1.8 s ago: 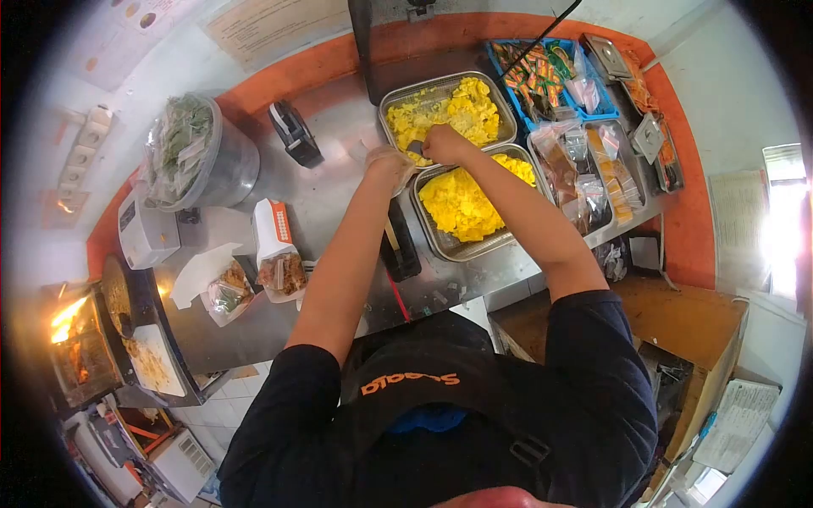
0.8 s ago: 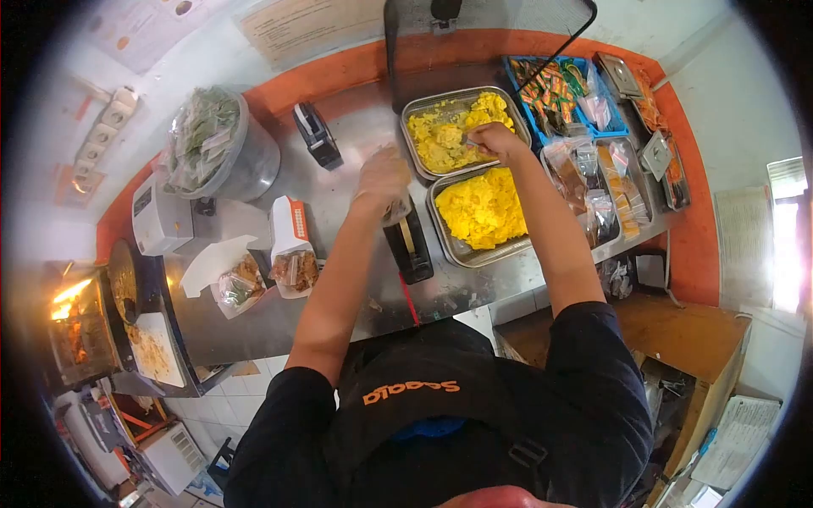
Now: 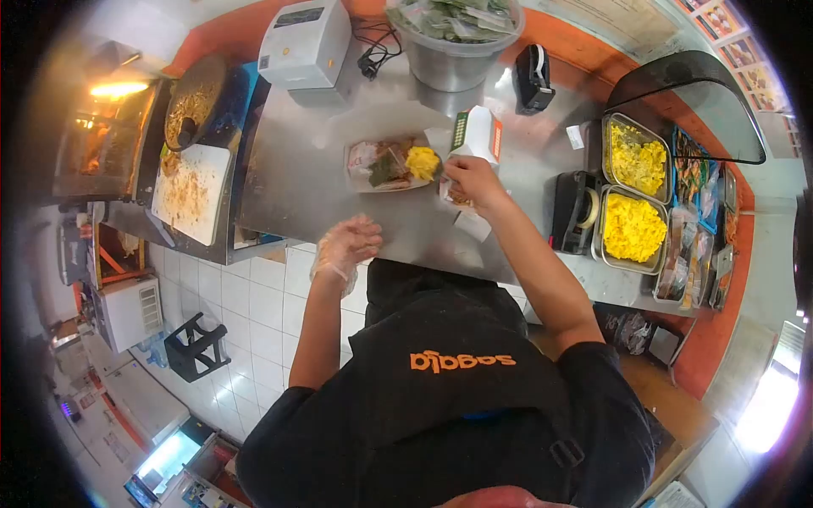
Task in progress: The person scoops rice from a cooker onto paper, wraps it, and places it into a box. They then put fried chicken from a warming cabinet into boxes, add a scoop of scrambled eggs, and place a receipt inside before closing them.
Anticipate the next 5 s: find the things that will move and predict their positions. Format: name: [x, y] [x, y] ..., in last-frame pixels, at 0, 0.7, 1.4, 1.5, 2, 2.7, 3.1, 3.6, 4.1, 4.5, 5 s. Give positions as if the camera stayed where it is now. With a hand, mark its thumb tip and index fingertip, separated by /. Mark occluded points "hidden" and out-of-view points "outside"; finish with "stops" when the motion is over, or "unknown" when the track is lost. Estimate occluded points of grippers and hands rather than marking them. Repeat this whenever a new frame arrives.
metal serving scoop: [429, 165] [418, 150] [619, 166] [637, 172] [630, 172] stops
red pen: [546, 263] [546, 263] [546, 263] [546, 263] [546, 263] [541, 253] [510, 237] [498, 235] [501, 241] [517, 207] [517, 207]
white paper receipt: [473, 225] [473, 225] [473, 225] [473, 225] [473, 225] [473, 225] [495, 217] [493, 215] stops
portion of scrambled eggs: [422, 161] [407, 168] stops
left hand: [367, 235]/[366, 220] [318, 207]/[322, 195] [325, 191]/[327, 177] [325, 189]/[327, 176] [386, 200]/[395, 187] [447, 237]/[464, 227] [459, 240]/[465, 236] [457, 242]/[465, 238] [456, 242]/[466, 236] [432, 228]/[444, 219] [331, 152]/[329, 138]
right hand: [447, 167]/[445, 169] [424, 173]/[428, 170] [616, 174]/[615, 174] [630, 181]/[629, 180] [507, 160]/[509, 150] [539, 268]/[545, 271] [505, 232]/[505, 225] [491, 229]/[489, 222] [491, 236]/[488, 229] [512, 232]/[512, 231] [433, 145]/[440, 129]

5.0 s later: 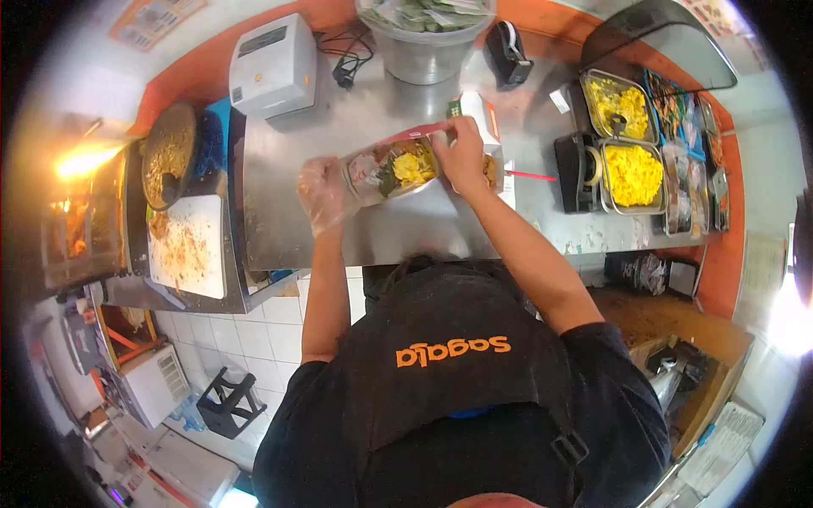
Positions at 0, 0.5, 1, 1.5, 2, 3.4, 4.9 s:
red-lidded takeaway box: [390, 166] [381, 173] [384, 180] [383, 183] [386, 186] [391, 173] [405, 168]
portion of scrambled eggs: [410, 168] [407, 179] [404, 189] [404, 196] hidden hidden hidden
left hand: [336, 168]/[329, 155] [356, 197]/[344, 187] [343, 190]/[335, 200] [356, 201]/[343, 184] [389, 216]/[356, 179] [368, 203]/[352, 175] [417, 194]/[417, 151]
right hand: [437, 138]/[441, 121] [416, 171]/[419, 162] [420, 178]/[426, 170] [417, 188]/[416, 156] [416, 216]/[412, 161] [420, 198]/[420, 162] [606, 193]/[615, 190]

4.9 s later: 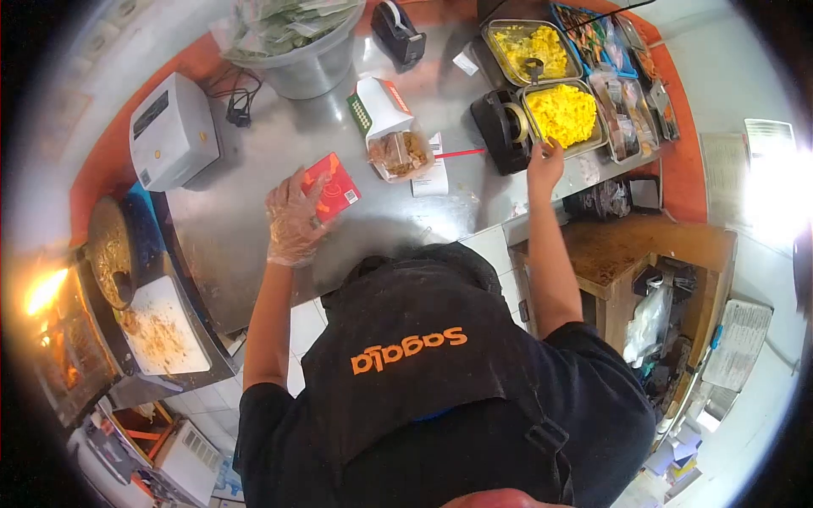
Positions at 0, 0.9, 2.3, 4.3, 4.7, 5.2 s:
red-lidded takeaway box: [323, 190] [332, 193] [303, 190] [307, 202] stops
white and green takeaway box: [394, 140] [394, 140] [393, 129] [393, 202] [401, 235] [370, 220]
left hand: [339, 216]/[325, 174] [350, 222]/[333, 177] [328, 199]/[278, 174] [391, 195]/[389, 181] [393, 202]/[396, 204] [347, 192]/[348, 192]
right hand: [538, 145]/[548, 139] [497, 188]/[497, 190] [356, 125]/[370, 107] [407, 183]/[408, 173] [420, 197]/[417, 204] [526, 144]/[533, 140]

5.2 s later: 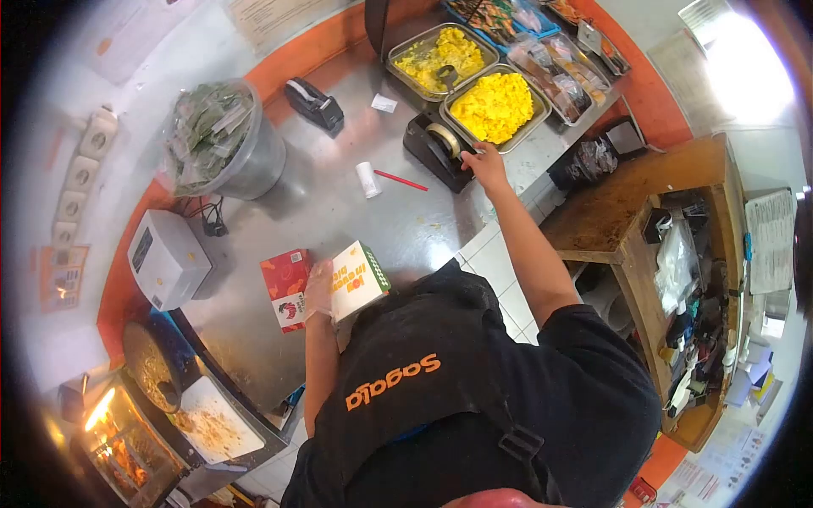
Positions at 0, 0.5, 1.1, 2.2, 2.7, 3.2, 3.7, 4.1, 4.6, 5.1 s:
red-lidded takeaway box: [288, 290] [288, 290] [288, 290] [288, 290] [288, 290] [288, 290] [288, 290] [288, 290] [290, 283] [355, 276]
white and green takeaway box: [354, 279] [320, 302] [320, 367] [278, 302] [278, 302] [288, 291] [287, 296] [283, 299] [291, 296] [358, 298]
white paper receipt: [367, 179] [367, 179] [367, 179] [369, 187] [327, 253] [295, 303] [285, 303] [287, 302] [293, 299] [357, 303]
left hand: [323, 264]/[327, 262] [288, 284]/[304, 274] [312, 338]/[318, 330] [260, 303]/[249, 302] [324, 255]/[327, 245] [286, 309]/[277, 283] [272, 309]/[262, 283] [274, 308]/[255, 287] [281, 304]/[271, 289] [339, 302]/[343, 289]
right hand: [464, 154]/[471, 146] [478, 186]/[481, 189] [320, 347]/[328, 332] [361, 175]/[357, 158] [386, 230]/[384, 226] [477, 163]/[483, 155] [403, 230]/[405, 230] [289, 283]/[286, 267] [300, 272]/[309, 259] [375, 293]/[370, 251]

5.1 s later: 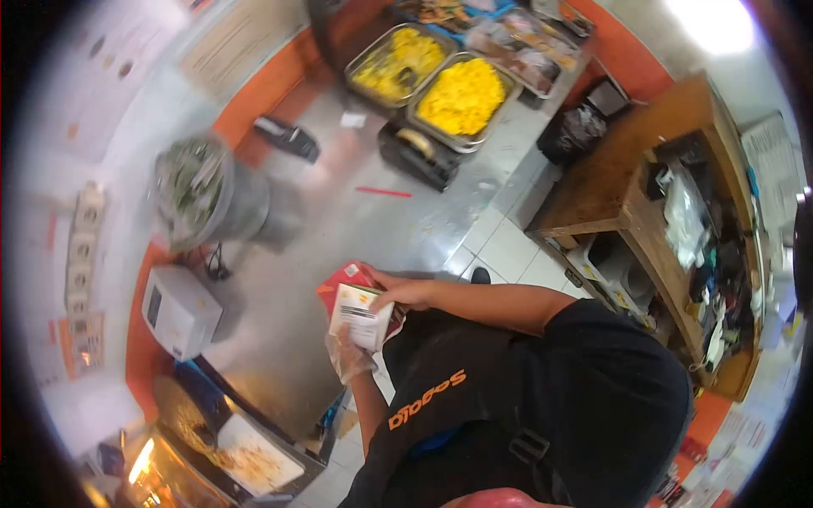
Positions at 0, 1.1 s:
red-lidded takeaway box: [356, 295] [660, 254]
white and green takeaway box: [361, 316] [676, 255]
white paper receipt: [361, 321] [682, 253]
black mesh food cover: [356, 25] outside
left hand: [345, 323]/[348, 309] outside
right hand: [374, 308]/[365, 268] [678, 263]/[668, 260]

